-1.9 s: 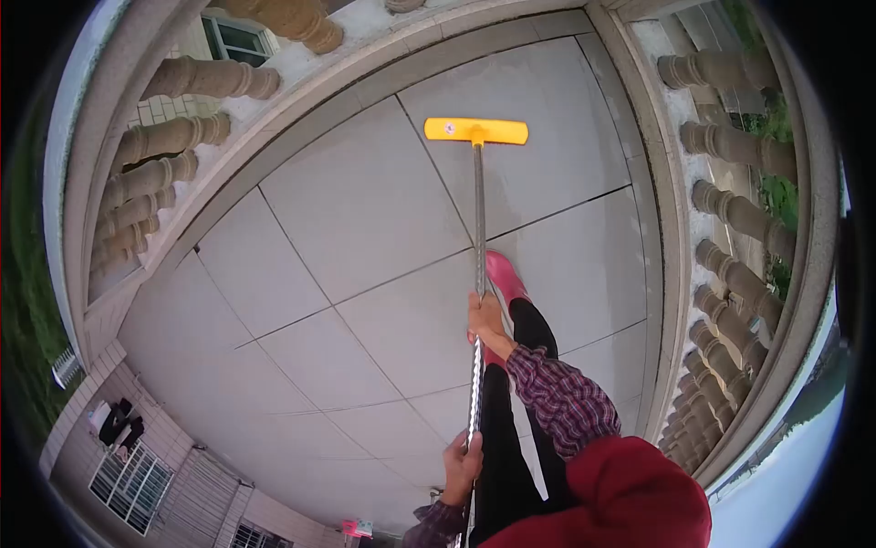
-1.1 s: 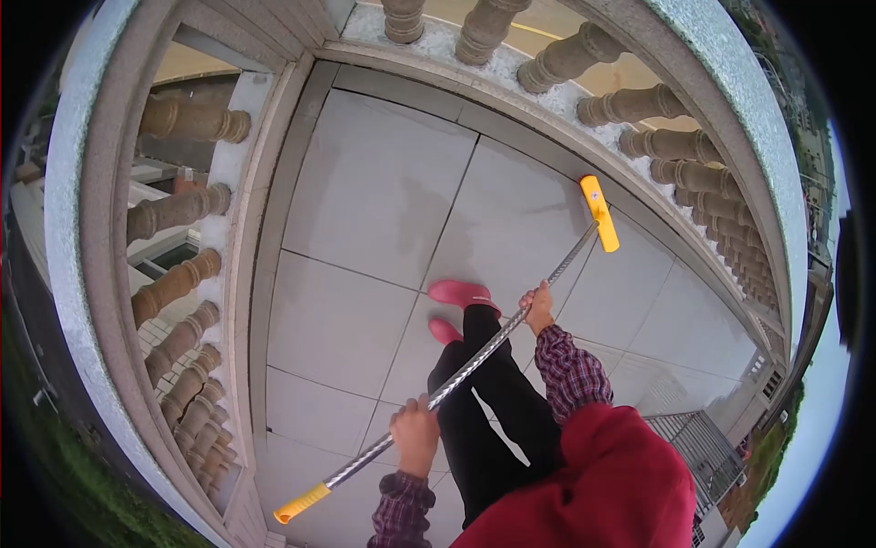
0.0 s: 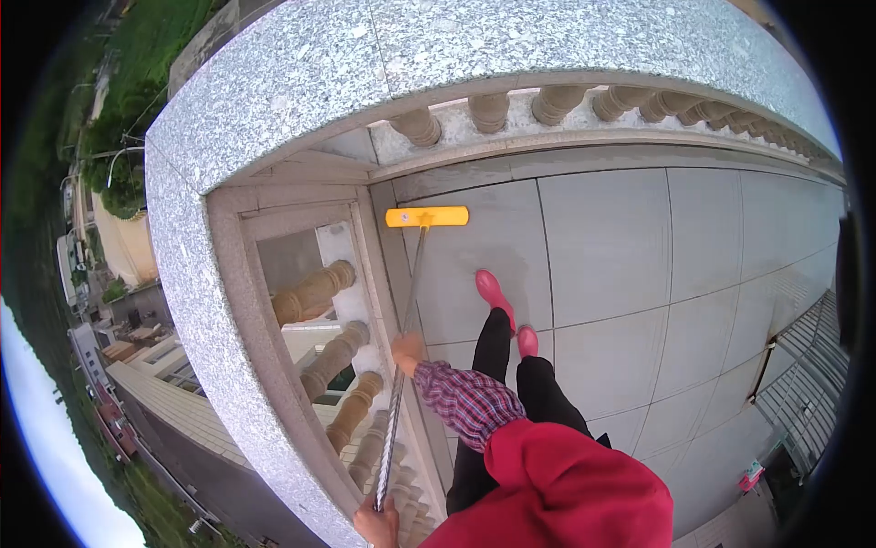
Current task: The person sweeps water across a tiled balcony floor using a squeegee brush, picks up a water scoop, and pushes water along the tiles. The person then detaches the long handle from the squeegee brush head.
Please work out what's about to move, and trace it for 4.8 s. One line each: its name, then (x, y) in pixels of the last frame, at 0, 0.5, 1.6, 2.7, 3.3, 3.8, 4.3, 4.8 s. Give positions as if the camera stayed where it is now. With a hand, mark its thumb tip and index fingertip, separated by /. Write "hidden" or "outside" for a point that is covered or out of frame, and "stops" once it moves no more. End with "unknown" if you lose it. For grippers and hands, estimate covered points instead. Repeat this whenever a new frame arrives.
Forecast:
yellow squeegee brush with long metal handle: (411, 322) (635, 356) (694, 459) (690, 497) (673, 514) (672, 483) (665, 462) (656, 496)
left hand: (390, 499)/(377, 501) (398, 496)/(374, 458) (559, 539)/(548, 538) (545, 534)/(529, 526) (559, 521)/(551, 512) (570, 486)/(565, 478) (622, 463)/(617, 459) (652, 492)/(648, 487)
right hand: (398, 334)/(403, 340) (598, 340)/(583, 345) (762, 403)/(758, 393) (743, 477)/(737, 458) (723, 510)/(718, 494) (716, 471)/(705, 462) (623, 445)/(639, 438) (665, 485)/(664, 470)

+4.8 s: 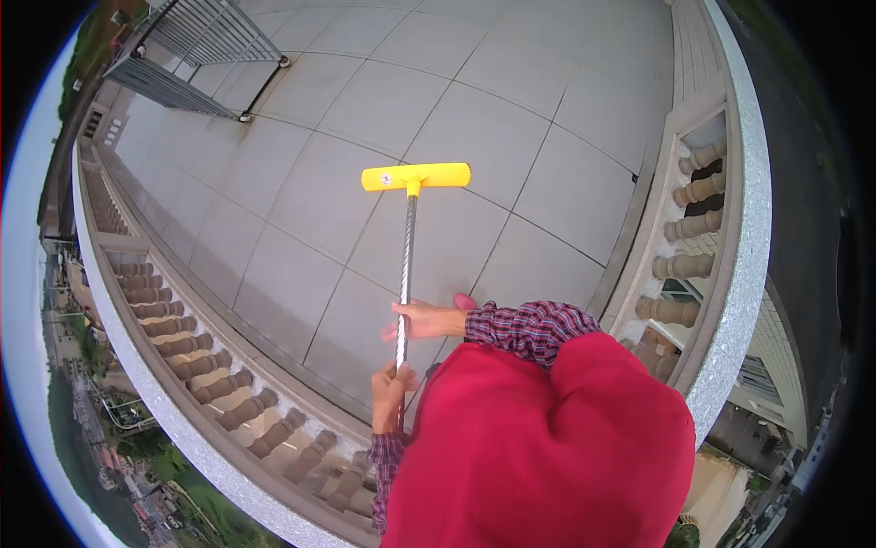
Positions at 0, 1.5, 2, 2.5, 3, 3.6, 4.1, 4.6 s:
yellow squeegee brush with long metal handle: (407, 274) (292, 97) (269, 99) (290, 125) (291, 121) (304, 92) (352, 191) (322, 171)
left hand: (405, 367)/(410, 371) (283, 109)/(290, 117) (273, 96)/(279, 97) (300, 88)/(308, 86) (309, 102)/(315, 103) (298, 92)/(300, 97) (365, 221)/(370, 233) (340, 184)/(346, 194)
right hand: (391, 308)/(390, 320) (302, 116)/(306, 120) (269, 106)/(274, 105) (301, 130)/(305, 126) (296, 127)/(300, 124) (309, 98)/(314, 97) (360, 207)/(367, 203) (321, 178)/(328, 175)

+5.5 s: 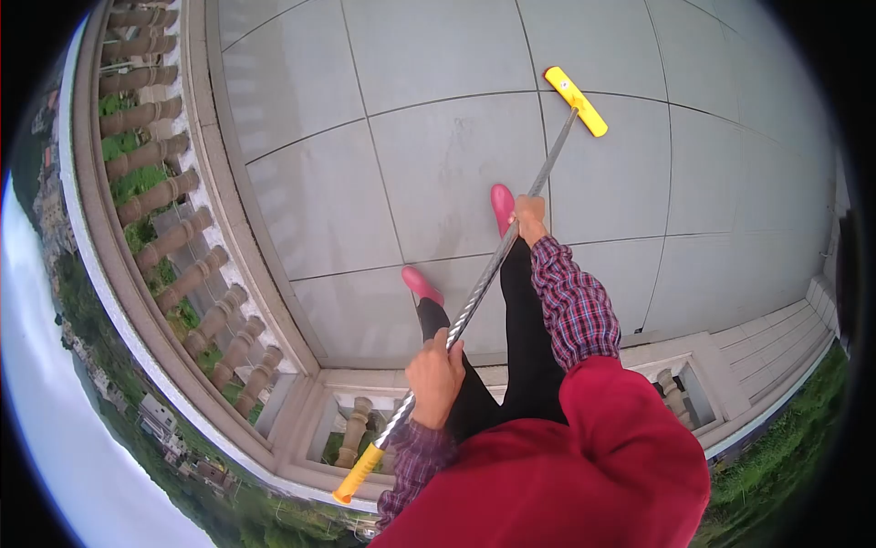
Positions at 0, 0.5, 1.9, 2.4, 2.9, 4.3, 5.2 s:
yellow squeegee brush with long metal handle: (511, 236) (352, 369) (391, 381) (308, 417) (314, 371) (259, 296) (223, 255)
left hand: (460, 343)/(447, 337) (342, 492)/(338, 494) (346, 439)/(340, 434) (309, 510)/(307, 508) (322, 466)/(322, 463) (265, 438)/(272, 441) (248, 362)/(257, 361)
right hand: (520, 200)/(521, 206) (349, 383)/(358, 381) (412, 343)/(410, 349) (309, 427)/(318, 424) (321, 374)/(326, 370) (260, 334)/(269, 325) (239, 262)/(241, 254)

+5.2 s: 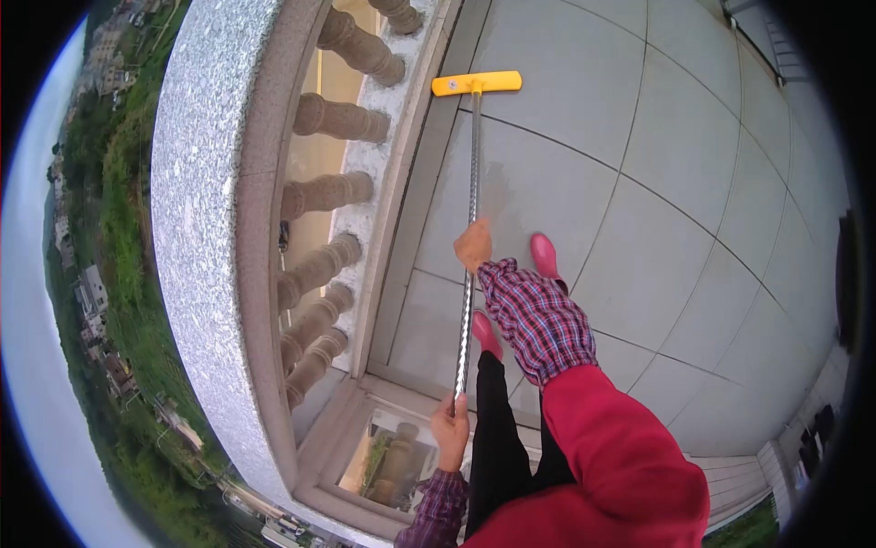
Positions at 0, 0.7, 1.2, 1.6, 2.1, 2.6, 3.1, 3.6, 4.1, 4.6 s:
yellow squeegee brush with long metal handle: (474, 216) (414, 443) (435, 406) (406, 455) (413, 472) (431, 467) (512, 494) (542, 491) (576, 487) (498, 487)
left hand: (462, 397)/(464, 395) outside (437, 516)/(435, 512) outside/(430, 545) outside (484, 539)/(487, 535) outside outside/(595, 545) (645, 545)/(648, 540) (537, 519)/(538, 517)
right hand: (467, 236)/(477, 228) (420, 463)/(426, 456) (436, 405)/(444, 401) (409, 471)/(413, 464) (425, 476)/(427, 470) (444, 462)/(445, 455) (521, 496)/(524, 492) (555, 487)/(556, 484) (589, 496)/(589, 488) (479, 462)/(485, 458)

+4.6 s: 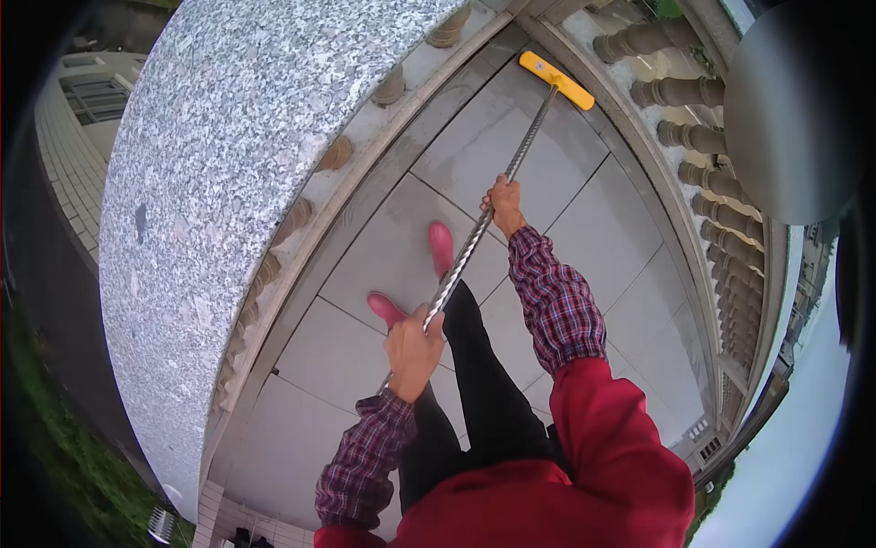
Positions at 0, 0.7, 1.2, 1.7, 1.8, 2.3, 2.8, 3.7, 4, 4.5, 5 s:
yellow squeegee brush with long metal handle: (490, 212) (484, 171) (414, 257) (328, 400) (320, 417) (354, 443) (300, 431) (288, 410) (266, 443) (281, 450) (243, 462)
left hand: (437, 318)/(427, 314) (439, 227)/(426, 216) (367, 385)/(360, 376) (318, 497)/(313, 492) (317, 508)/(312, 503) (334, 497)/(330, 493) (276, 494)/(272, 489) (266, 485)/(264, 480) (249, 522)/(247, 518) (253, 490)/(250, 484) (224, 511)/(222, 509)
right hand: (499, 170)/(499, 181) (514, 132)/(507, 138) (414, 238)/(424, 246) (325, 403)/(333, 404) (318, 419)/(326, 420) (361, 403)/(367, 404) (297, 424)/(303, 426) (284, 413)/(291, 415) (256, 460)/(262, 460) (287, 431)/(291, 432) (239, 463)/(243, 465)

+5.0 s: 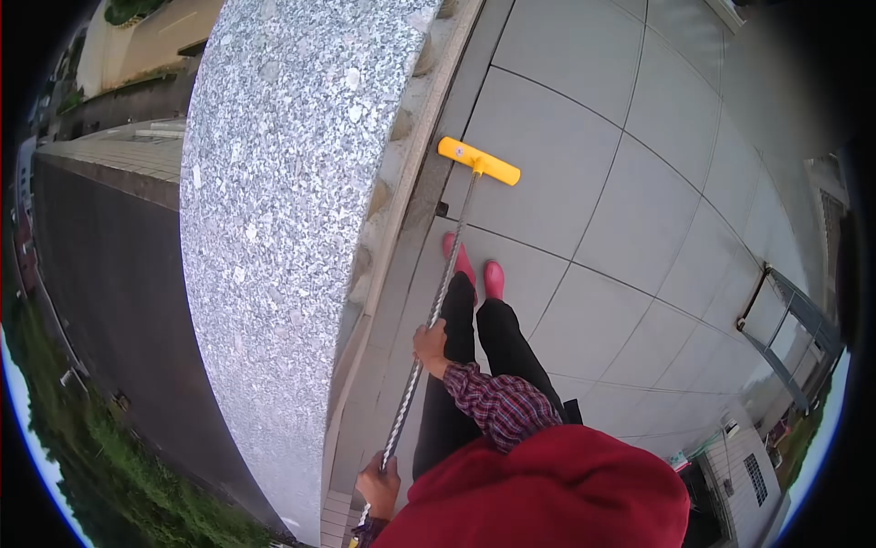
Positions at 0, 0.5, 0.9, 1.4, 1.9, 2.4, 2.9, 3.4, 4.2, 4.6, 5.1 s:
yellow squeegee brush with long metal handle: (438, 304) (452, 298) (501, 338) (467, 352) (463, 403) (526, 426) (501, 374) (582, 416) (509, 493) (490, 497) (499, 511)
left hand: (394, 457)/(387, 455) (422, 447)/(418, 446) (448, 470)/(440, 466) (410, 482)/(398, 476) (378, 507)/(367, 506) (451, 497)/(447, 489) outside (503, 514)/(506, 502) (604, 451)/(614, 432) (598, 481)/(610, 467) (581, 512)/(591, 508)
right hand: (422, 325)/(430, 328) (439, 316)/(448, 311) (483, 342)/(489, 345) (437, 357)/(446, 356) (427, 362)/(423, 364) (535, 381)/(525, 377) (443, 335)/(439, 340) (559, 372)/(555, 376) (512, 458)/(513, 455) (494, 466)/(496, 465) (506, 485)/(506, 486)

